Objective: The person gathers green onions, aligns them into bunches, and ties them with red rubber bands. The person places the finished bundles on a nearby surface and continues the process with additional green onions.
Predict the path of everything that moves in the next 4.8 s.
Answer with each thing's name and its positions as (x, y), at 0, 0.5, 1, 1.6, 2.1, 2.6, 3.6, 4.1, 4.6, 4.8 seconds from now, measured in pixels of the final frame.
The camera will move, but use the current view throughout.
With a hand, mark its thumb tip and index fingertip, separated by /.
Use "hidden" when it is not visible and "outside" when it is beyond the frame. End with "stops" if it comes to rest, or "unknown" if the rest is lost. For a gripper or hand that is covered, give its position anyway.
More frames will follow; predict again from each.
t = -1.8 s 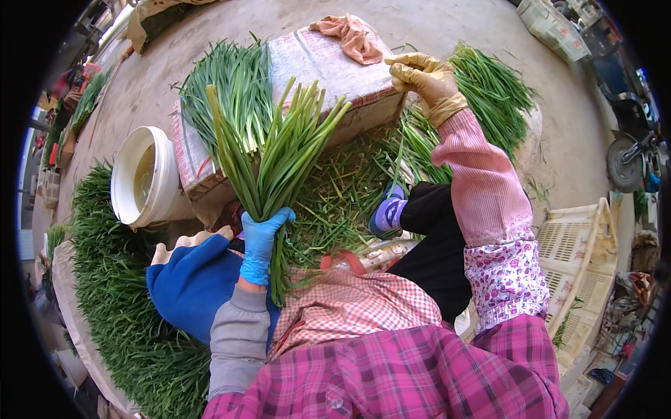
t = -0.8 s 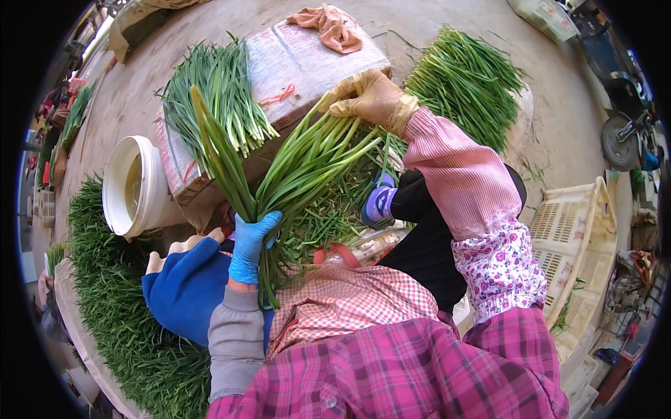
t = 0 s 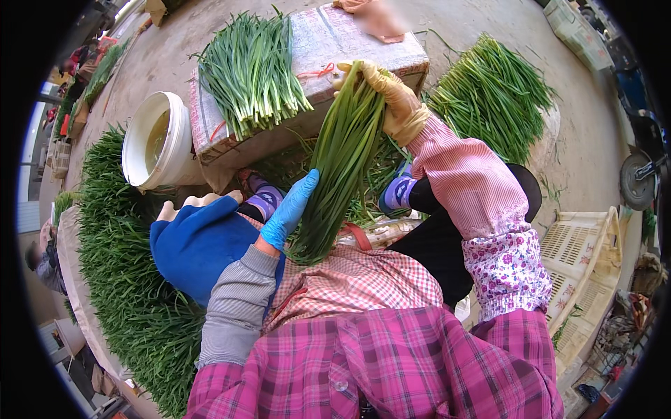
handful of green onions: (341, 157) (378, 146) (336, 32) (325, 105) (345, 103) (328, 138) (237, 241) (241, 243) (244, 241) (249, 246)
left hand: (315, 171)/(334, 173) (302, 154)/(289, 120) (326, 99)/(358, 99) (335, 155)/(343, 155) (335, 180)/(322, 157) (319, 210)/(328, 199) (242, 291)/(246, 277) (241, 294)/(246, 278) (246, 298)/(250, 281) (254, 292)/(257, 284)
right hand: (370, 64)/(341, 58) (409, 13)/outside (316, 146)/(309, 131) (329, 136)/(331, 140) (322, 132)/(327, 115) (317, 149)/(304, 130) (337, 139)/(328, 126) (322, 156)/(317, 149) (327, 140)/(321, 147) (287, 190)/(264, 169)

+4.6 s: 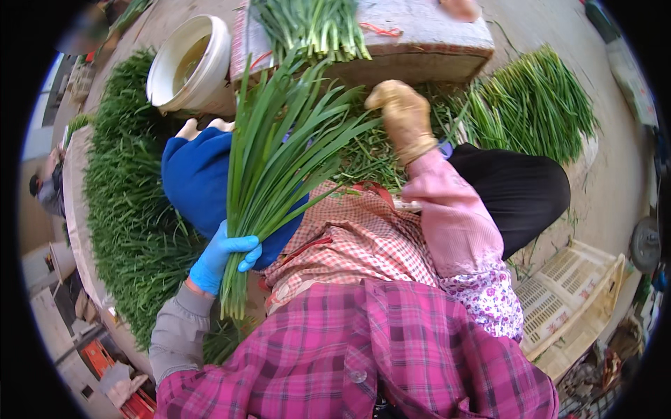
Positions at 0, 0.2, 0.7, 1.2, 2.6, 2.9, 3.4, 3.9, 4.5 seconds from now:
handful of green onions: (266, 178) (271, 185) (283, 159) (265, 188) (225, 222) (228, 220) (234, 224) (254, 232) outside
left hand: (256, 240)/(263, 222) (266, 235)/(270, 227) (290, 214)/(264, 175) (268, 231)/(284, 212) (236, 265)/(247, 251) (240, 264)/(252, 252) (250, 276)/(262, 259) (266, 284)/(274, 263) outside
right hand: (380, 92)/(372, 97) (331, 130)/(314, 101) (283, 199)/(281, 183) (335, 136)/(344, 110) (325, 175)/(291, 149) (281, 148)/(270, 150) (263, 132)/(264, 135) (309, 199)/(289, 199) outside

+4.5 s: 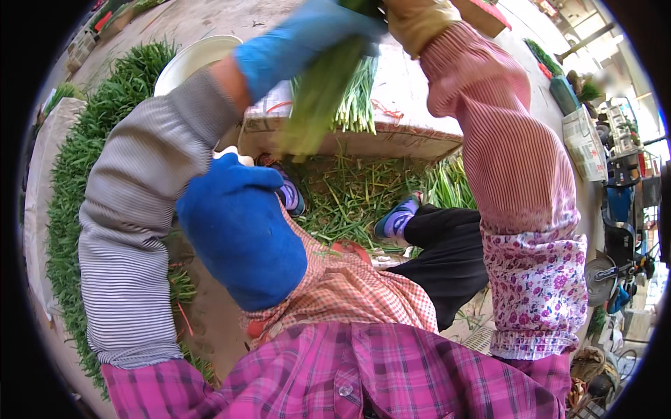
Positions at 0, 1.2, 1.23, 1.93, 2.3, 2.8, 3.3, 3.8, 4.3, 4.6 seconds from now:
red tie string: (388, 109) (388, 109) (388, 109) (388, 109) (388, 109) (356, 88) (352, 83) stops
peach cloth rag: (428, 76) (428, 76) (428, 76) (428, 76) (428, 76) (428, 76) (367, 132) (385, 76) (389, 69) (389, 69)
left hand: (360, 31)/(352, 29) (340, 97)/(351, 95) (340, 96)/(350, 95) (343, 99)/(352, 100) (340, 93)/(358, 86) (348, 99)/(347, 96) (345, 96)/(343, 94) (345, 96)/(343, 94) (351, 92)/(349, 92) (353, 89)/(351, 90)
right hand: outside (336, 52)/(339, 29) (337, 56)/(337, 34) (326, 157)/(314, 129) (388, 116)/(383, 107) (386, 74)/(386, 66) (387, 132)/(380, 130) (386, 100)/(383, 82) (361, 84)/(361, 84) (368, 74)/(364, 71)

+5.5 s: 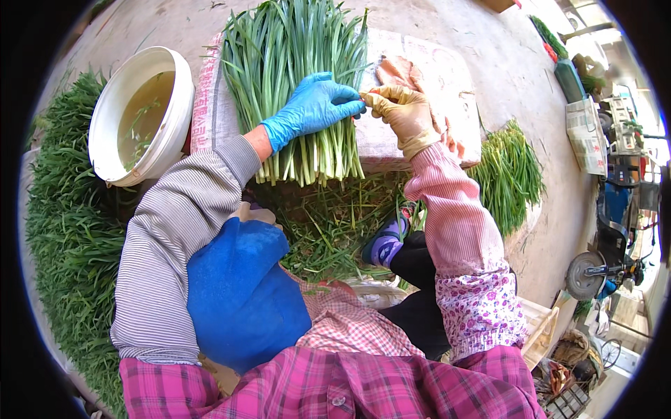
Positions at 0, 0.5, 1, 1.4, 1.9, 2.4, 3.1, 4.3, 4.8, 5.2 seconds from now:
large bunch of green onions: (299, 84) (299, 84) (299, 84) (299, 84) (299, 84) (299, 84) (312, 80) stops
red tie string: (364, 100) (362, 100) (366, 98) (363, 102) (367, 107) (360, 87) (330, 81) (334, 87) (331, 88) (301, 92)
left hand: (362, 106)/(359, 106) (355, 100)/(354, 102) (324, 67)/(329, 51) (228, 146)/(226, 135) (209, 112)/(206, 111) (243, 83)/(249, 84) (323, 88)/(322, 82) (323, 87)/(321, 82) (326, 90)/(324, 82) (325, 144)/(345, 127)
right hand: (364, 96)/(364, 93) (362, 105)/(360, 99) (382, 85)/(376, 85) (379, 83)/(373, 86) (382, 95)/(377, 98) (366, 94)/(360, 92) (322, 99)/(325, 91) (328, 95)/(345, 77) (330, 83)/(328, 78) (320, 72)/(317, 71)

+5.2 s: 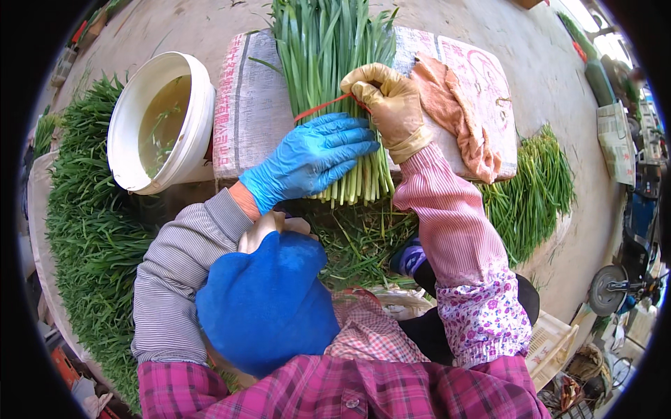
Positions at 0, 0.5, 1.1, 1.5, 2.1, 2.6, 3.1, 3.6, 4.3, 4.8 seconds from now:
large bunch of green onions: (338, 89) (317, 104) (328, 111) (307, 86) (249, 64) (246, 63) (270, 64) (381, 97) (348, 109) (339, 118)
red tie string: (325, 105) (337, 114) (326, 113) (292, 133) (298, 114) (291, 113) (312, 109) (402, 107) (385, 115) (387, 137)
peach cloth rag: (455, 111) (455, 111) (455, 111) (455, 111) (455, 111) (455, 111) (455, 111) (473, 133) (455, 99) (453, 109)
left hand: (354, 159)/(375, 141) (330, 106)/(329, 99) (291, 116)/(292, 116) (297, 162)/(289, 125) (269, 142)/(264, 113) (270, 144)/(269, 126) (316, 155)/(318, 132) (370, 83)/(375, 80) (399, 69)/(402, 77) (374, 154)/(383, 163)
right hand: (346, 81)/(343, 79) (325, 82)/(319, 78) (372, 99)/(381, 103) (295, 120)/(354, 74) (351, 95)/(364, 62) (356, 78)/(335, 72) (363, 58)/(338, 71) (443, 63)/(434, 74) (413, 156)/(426, 89) (384, 152)/(399, 101)

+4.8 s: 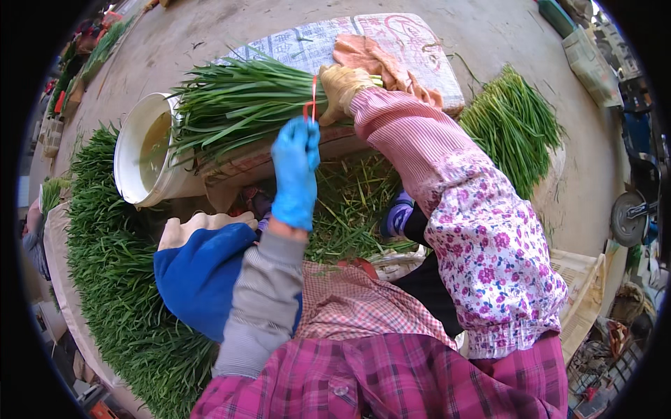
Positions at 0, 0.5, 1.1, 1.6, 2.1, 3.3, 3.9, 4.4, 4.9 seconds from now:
large bunch of green onions: (270, 100) (257, 101) (271, 102) (273, 111) (338, 134) (63, 143) (107, 138) (137, 170) (151, 336)
red tie string: (312, 103) (298, 91) (344, 107) (312, 103) hidden (107, 160) (147, 159) (149, 197) (174, 379)
left hand: (304, 117)/(314, 122) (288, 103)/(301, 103) (316, 134)/(322, 141) (286, 143)/(300, 135) (311, 183)/(312, 161) unknown
right hand: (327, 122)/(329, 79) (317, 126)/(307, 61) (329, 116)/(312, 63) (311, 148)/(310, 98) (333, 194)/(331, 158) (412, 172)/(398, 106) (455, 171)/(442, 149) (458, 147)/(445, 132) (474, 160)/(462, 159)

